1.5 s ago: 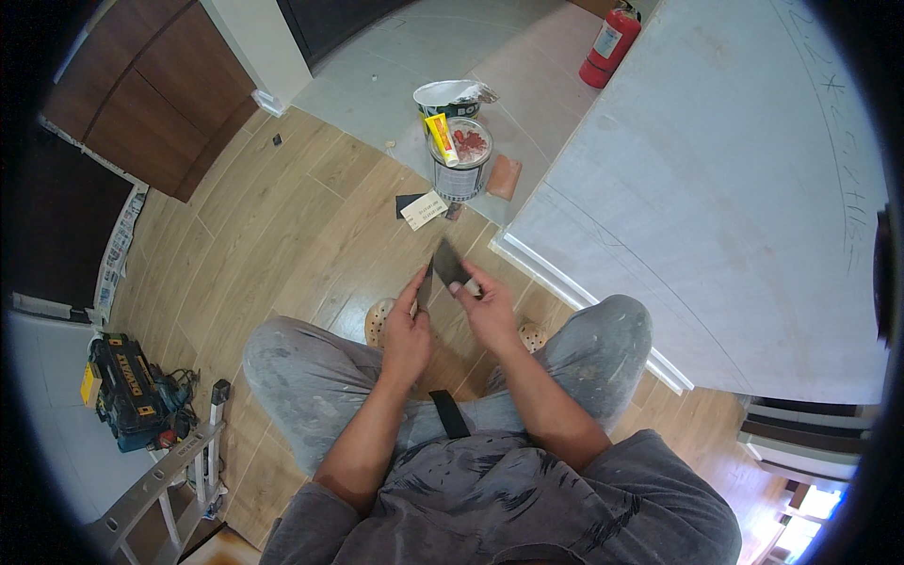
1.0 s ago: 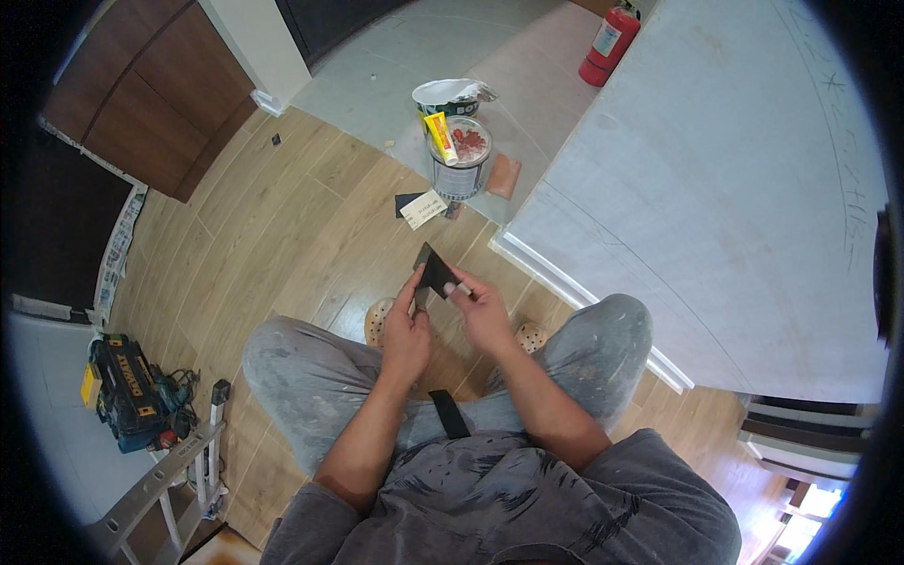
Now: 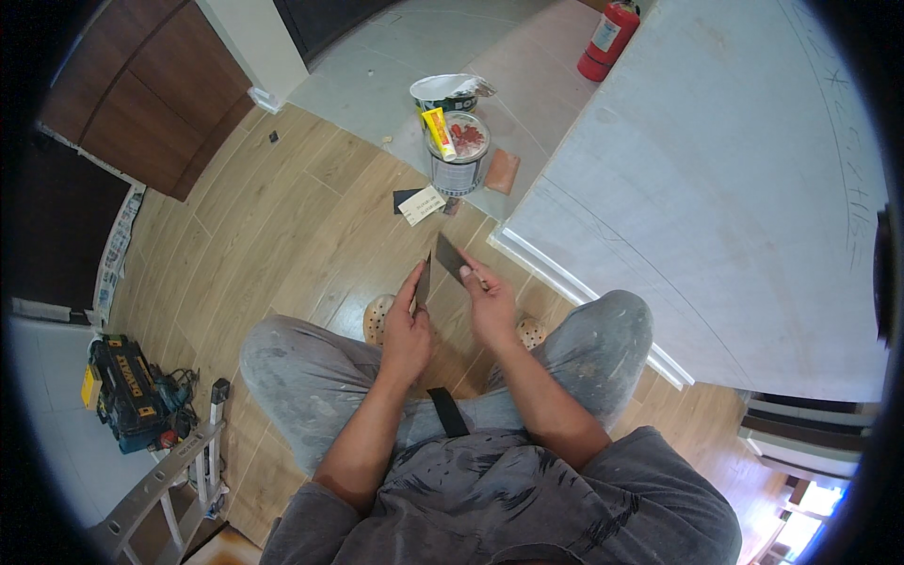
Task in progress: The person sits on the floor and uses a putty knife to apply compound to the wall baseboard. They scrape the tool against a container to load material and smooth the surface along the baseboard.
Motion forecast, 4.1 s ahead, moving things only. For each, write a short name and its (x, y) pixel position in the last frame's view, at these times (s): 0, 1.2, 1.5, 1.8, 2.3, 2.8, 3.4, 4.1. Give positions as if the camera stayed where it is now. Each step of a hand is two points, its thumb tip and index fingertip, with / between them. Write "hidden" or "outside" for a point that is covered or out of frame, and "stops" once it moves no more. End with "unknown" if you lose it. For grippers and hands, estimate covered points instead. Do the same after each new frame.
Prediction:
dark metal scraper blade with pale grip: (452, 258) (442, 274) (443, 276) (446, 273) (447, 272) (461, 261) (447, 269) (447, 269)
right hand: (457, 272)/(455, 252) (452, 282)/(452, 268) (453, 280)/(453, 269) (453, 280)/(455, 267) (457, 276)/(462, 264) (458, 278)/(468, 268) (458, 279)/(466, 269) (454, 282)/(465, 275)

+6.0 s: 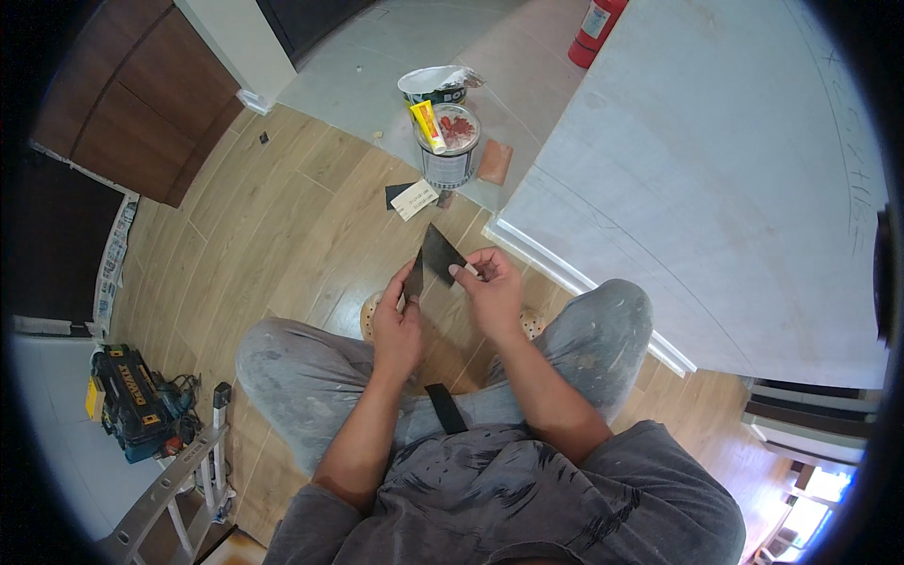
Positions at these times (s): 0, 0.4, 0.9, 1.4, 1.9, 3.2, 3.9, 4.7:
dark metal scraper blade with pale grip: (442, 256) (442, 259) (460, 239) (424, 265) (438, 257) (438, 259) (454, 239) (434, 258)
right hand: (454, 268)/(466, 263) (448, 268)/(464, 266) (459, 256)/(475, 258) (438, 282)/(451, 272) (448, 270)/(459, 264) stops

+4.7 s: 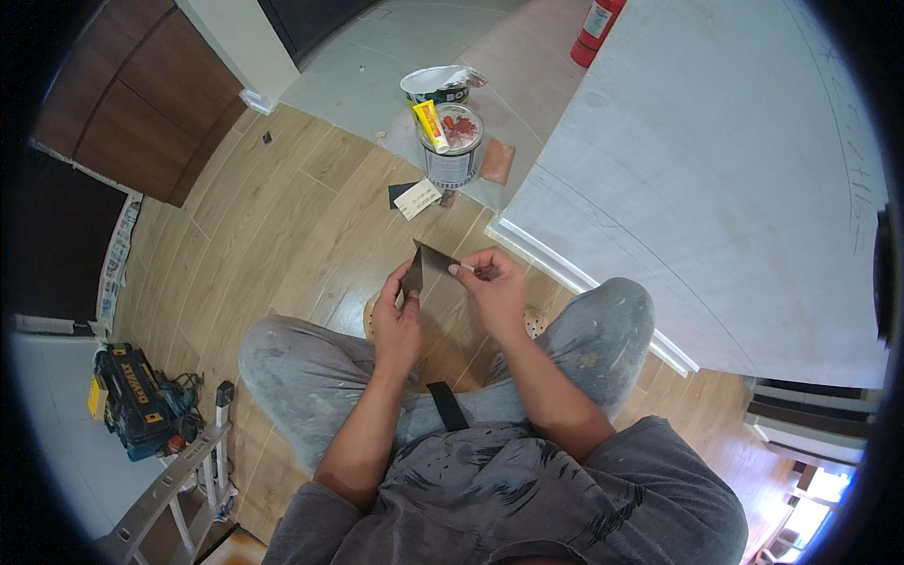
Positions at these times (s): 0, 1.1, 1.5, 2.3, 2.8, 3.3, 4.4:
dark metal scraper blade with pale grip: (436, 261) (432, 259) (435, 261) (427, 265) (457, 239) (420, 268) (436, 258)
right hand: (453, 269)/(465, 266) (451, 273)/(462, 264) (446, 277)/(457, 269) (443, 278)/(453, 271) (459, 264)/(470, 260) (436, 287)/(448, 277) (446, 274)/(457, 267)

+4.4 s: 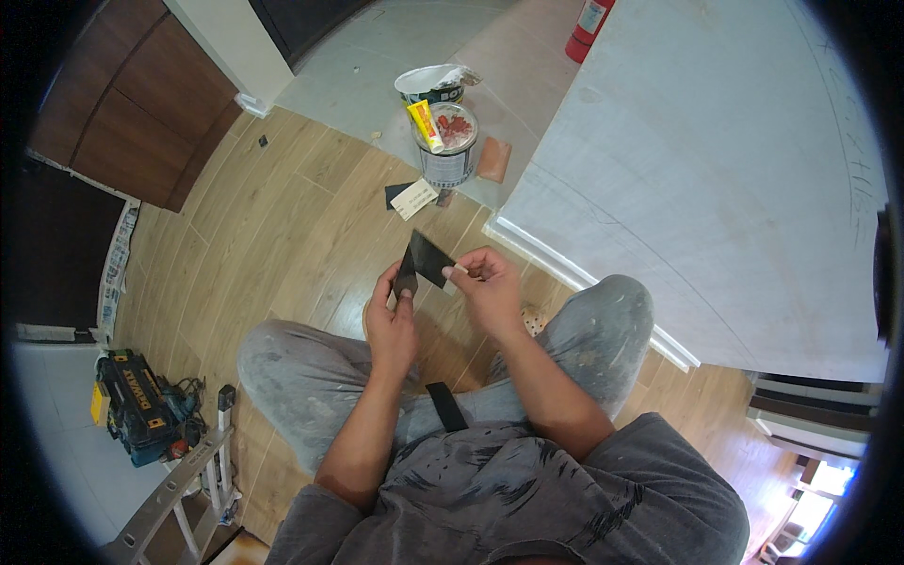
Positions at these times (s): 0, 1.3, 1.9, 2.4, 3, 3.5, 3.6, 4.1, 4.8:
right hand: (442, 275)/(453, 267) (442, 277)/(452, 271) (437, 279)/(448, 275) (436, 282)/(446, 278) (434, 277)/(447, 274) (435, 276)/(447, 274) (436, 276)/(447, 274) (448, 265)/(459, 265) (428, 290)/(438, 277)

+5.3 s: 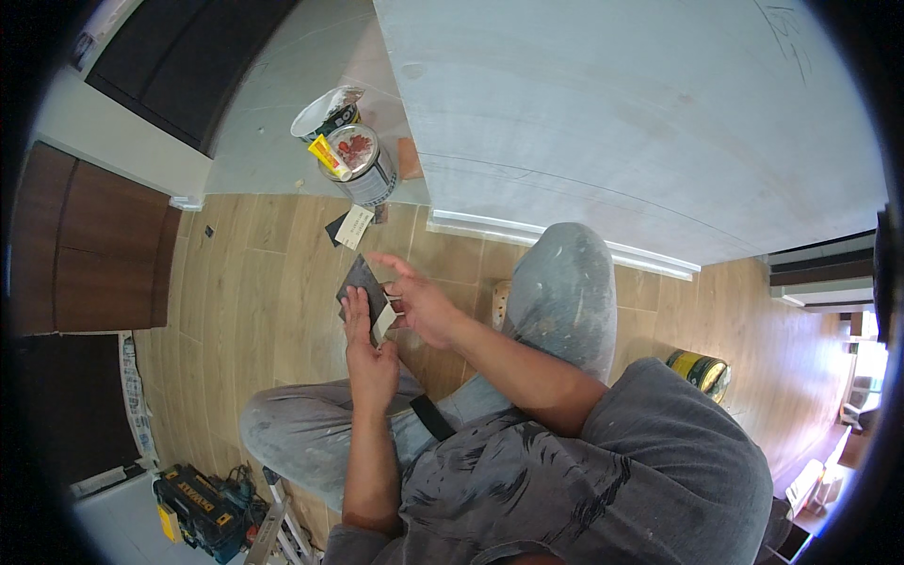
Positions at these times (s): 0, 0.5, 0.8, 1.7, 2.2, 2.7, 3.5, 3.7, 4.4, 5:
dark metal scraper blade: (362, 287) (349, 289) (350, 286) (344, 275) (348, 248) (528, 256) (515, 197) (561, 180) (720, 269) (746, 266)
dark metal scraper blade with pale grip: (371, 305) (364, 318) (368, 315) (352, 307) (363, 285) (525, 302) (496, 237) (544, 216) (728, 255) (759, 250)
paintbrush with blue and yellow handle: hidden hidden hidden hidden (602, 337) (602, 337) (585, 335) (620, 347) (633, 351) (633, 351)
left hand: (381, 347)/(361, 290) outside outside outside (496, 489)/(479, 474) (455, 297)/(435, 274) (499, 258)/(486, 234) (546, 240)/(533, 216) (730, 251)/(733, 248) (760, 249)/(763, 250)
right hand: (386, 302)/(371, 261) (381, 299)/(367, 275) (384, 300)/(369, 277) (369, 296)/(353, 273) (383, 274)/(369, 244) (547, 307)/(550, 271) (588, 360)/(597, 353) (617, 383)/(631, 378) (646, 411)/(659, 426) (651, 412)/(667, 421)

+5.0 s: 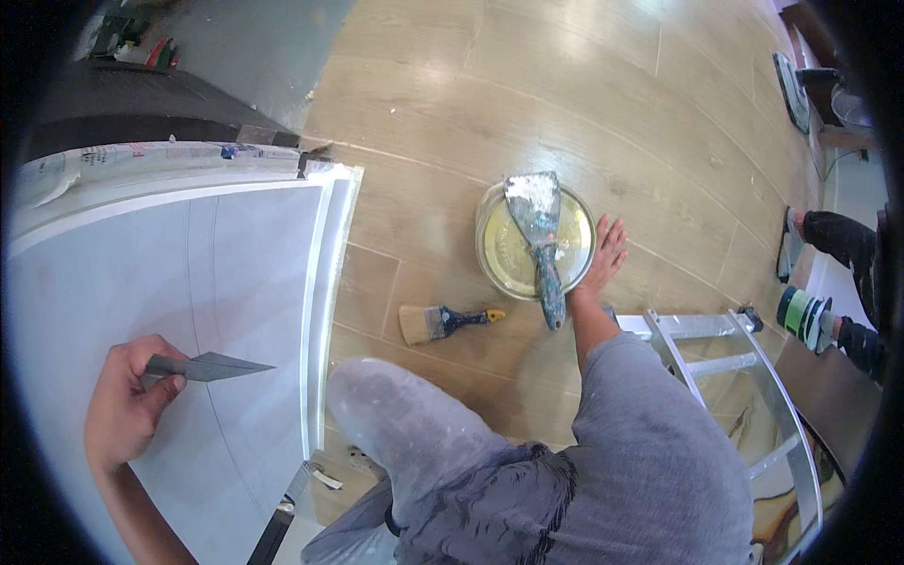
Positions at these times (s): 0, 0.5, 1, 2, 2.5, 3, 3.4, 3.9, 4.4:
dark metal scraper blade: (219, 366) (182, 445) (172, 362) (327, 531) (375, 533) (416, 531) (281, 479) (315, 439) (320, 418)
dark metal scraper blade with pale grip: (181, 367) (136, 437) (126, 387) (341, 541) (325, 529) (305, 513) (286, 496) (311, 459) (313, 436)
yellow and green can with putty knife on lid: (534, 240) (534, 240) (534, 240) (534, 240) (534, 240) (534, 240) (534, 240) (526, 203) (504, 116)
left hand: (178, 384)/(174, 381) (150, 450)/(127, 411) (138, 421)/(109, 383) (354, 545)/(348, 542) (470, 522)/(467, 523) (438, 529)/(437, 529) (298, 506)/(285, 499) (316, 462)/(310, 454) (320, 444)/(314, 435)

